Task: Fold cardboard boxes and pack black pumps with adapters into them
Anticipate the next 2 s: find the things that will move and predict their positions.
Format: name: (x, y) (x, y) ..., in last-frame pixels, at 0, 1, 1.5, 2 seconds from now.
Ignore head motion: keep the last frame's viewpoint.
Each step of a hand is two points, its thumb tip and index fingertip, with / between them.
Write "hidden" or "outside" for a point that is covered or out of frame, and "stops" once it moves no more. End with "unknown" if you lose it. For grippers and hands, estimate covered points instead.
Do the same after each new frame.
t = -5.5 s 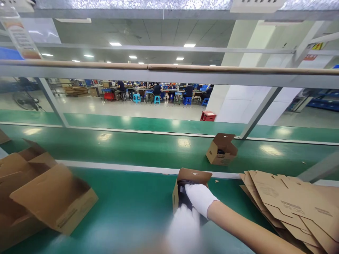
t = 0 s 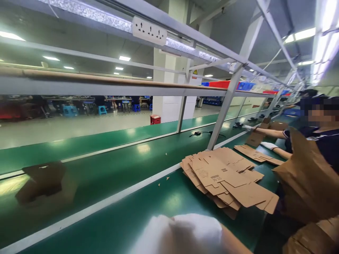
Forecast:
brown cardboard box: (181, 236) (142, 215) (146, 220) (127, 215)
left hand: (168, 230)/(173, 230) (123, 186)/(130, 186) (140, 218)/(146, 207) (117, 197)/(121, 199)
right hand: (192, 243)/(171, 232) (164, 239)/(159, 239) (161, 200)/(152, 206) (155, 164)/(155, 155)

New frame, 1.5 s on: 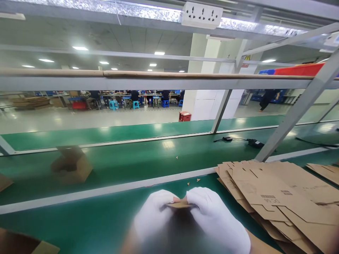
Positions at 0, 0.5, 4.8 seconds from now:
brown cardboard box: (181, 215) (160, 203) (152, 184)
black pump with adapter: (255, 143) (255, 143) (201, 149)
left hand: (175, 212)/(180, 203) (153, 184)/(156, 187) unknown
right hand: (198, 203)/(188, 205) (188, 163)/(188, 154) (201, 156)/(203, 153)

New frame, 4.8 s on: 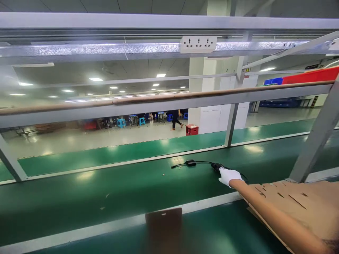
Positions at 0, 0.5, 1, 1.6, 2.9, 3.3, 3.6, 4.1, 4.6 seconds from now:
brown cardboard box: (164, 229) (164, 229) (164, 229) (164, 229) (157, 237) (172, 230) (177, 235) (172, 237) (177, 242)
black pump with adapter: (218, 169) (213, 170) (200, 218) (141, 233) (174, 244) (163, 240) outside outside outside
right hand: (219, 177)/(221, 174) (212, 174)/(214, 175) (220, 242)/(211, 237) outside outside/(170, 214) (167, 249)/(167, 237) (166, 253)/(166, 243) (174, 247)/(175, 245) outside

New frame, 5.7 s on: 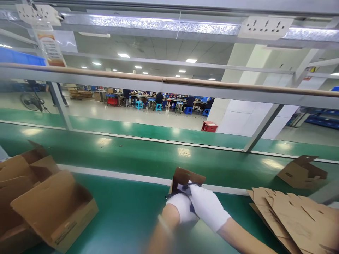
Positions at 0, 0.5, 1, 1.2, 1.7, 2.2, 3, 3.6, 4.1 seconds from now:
brown cardboard box: (186, 187) (195, 188) (197, 184) (199, 189) (206, 205) (198, 158) (143, 149) stops
black pump with adapter: (185, 192) (188, 184) (193, 183) (192, 188) (204, 205) (197, 157) (144, 149) stops
brown cardboard box: hidden hidden hidden hidden hidden hidden (333, 240) (234, 189) (220, 209)
left hand: (206, 218)/(202, 202) (190, 204)/(189, 202) (181, 196)/(178, 193) (182, 198)/(178, 195) (174, 194)/(171, 189) (169, 190)/(164, 183) (184, 203)/(177, 192) (193, 183)/(185, 170) (210, 197)/(208, 182)
right hand: (194, 195)/(191, 191) (188, 192)/(188, 188) (194, 197)/(187, 190) (187, 197)/(182, 190) (192, 209)/(190, 203) (186, 168)/(187, 165) (267, 203)/(276, 201) (289, 185)/(286, 166) unknown

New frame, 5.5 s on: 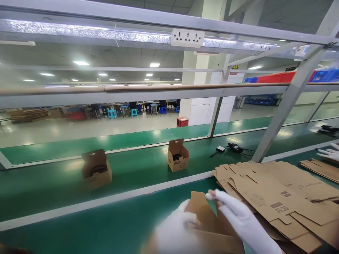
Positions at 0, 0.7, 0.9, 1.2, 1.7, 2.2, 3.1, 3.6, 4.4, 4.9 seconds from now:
brown cardboard box: (209, 224) (221, 245) (225, 250) (208, 238) (185, 222) (173, 212) (164, 198) (158, 196) (147, 191) (140, 186)
black pump with adapter: (235, 148) (235, 148) (235, 148) (235, 148) (235, 148) (235, 148) (235, 148) (235, 148) (183, 154) (182, 171)
left hand: (211, 252)/(208, 228) outside/(209, 233) outside/(212, 241) outside/(224, 252) (157, 182)/(162, 184) (159, 191)/(157, 175) (154, 185)/(158, 183) (148, 183)/(151, 180) unknown
right hand: (215, 201)/(206, 192) (241, 233)/(203, 209) (223, 249)/(209, 233) outside/(233, 253) (218, 241)/(200, 212) (190, 200)/(184, 200) (161, 214)/(165, 214) (154, 207)/(158, 208) (183, 158)/(185, 158) (188, 179)/(178, 187)

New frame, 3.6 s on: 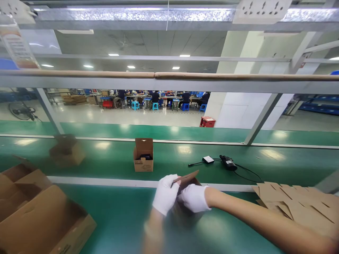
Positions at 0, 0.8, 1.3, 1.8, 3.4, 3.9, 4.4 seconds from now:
brown cardboard box: (188, 198) (180, 189) (174, 183) (174, 183) (165, 185) (175, 184) (176, 188)
black pump with adapter: (228, 163) (218, 160) (228, 184) (191, 193) (179, 193) (177, 202) (176, 209)
right hand: (182, 206)/(186, 209) (212, 163)/(214, 163) (226, 190)/(210, 194) (263, 247)/(251, 242) (185, 186)/(176, 172) unknown

